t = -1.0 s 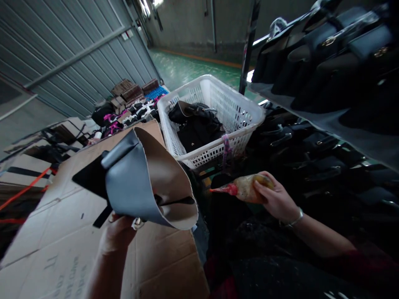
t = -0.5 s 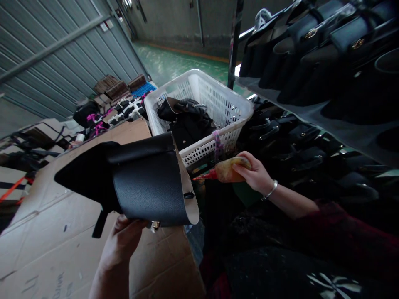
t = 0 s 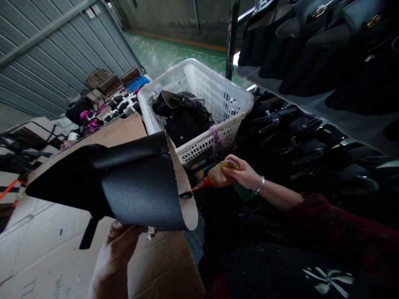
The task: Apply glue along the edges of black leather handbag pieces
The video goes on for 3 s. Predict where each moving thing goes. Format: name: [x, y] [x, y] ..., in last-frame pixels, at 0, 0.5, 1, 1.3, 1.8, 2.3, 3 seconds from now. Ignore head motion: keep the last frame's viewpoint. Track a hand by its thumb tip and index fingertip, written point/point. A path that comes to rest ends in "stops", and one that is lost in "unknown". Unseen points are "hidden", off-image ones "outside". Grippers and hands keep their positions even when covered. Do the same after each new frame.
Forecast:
black leather handbag shell: [125, 187] [122, 184] [121, 184] [121, 184] [118, 185] [119, 186] [120, 196]
glue bottle with red nozzle: [219, 175] [215, 168] [219, 181] [223, 182] [218, 177] stops
right hand: [221, 169]/[225, 166] [220, 163]/[224, 160] [222, 176]/[224, 174] [226, 176]/[230, 175] [224, 172]/[228, 171] stops

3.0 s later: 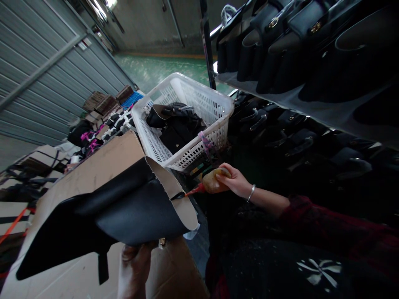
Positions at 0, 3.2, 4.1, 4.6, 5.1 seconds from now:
black leather handbag shell: [122, 209] [149, 227] stops
glue bottle with red nozzle: [213, 182] [222, 208] [221, 199] [226, 182] [222, 177]
left hand: [155, 238]/[148, 246] [157, 255]/[151, 255] [118, 232]/[114, 232] unknown
right hand: [215, 177]/[220, 174] [215, 206]/[212, 211] [218, 192]/[209, 195] [228, 177]/[223, 174] [225, 169]/[229, 168]

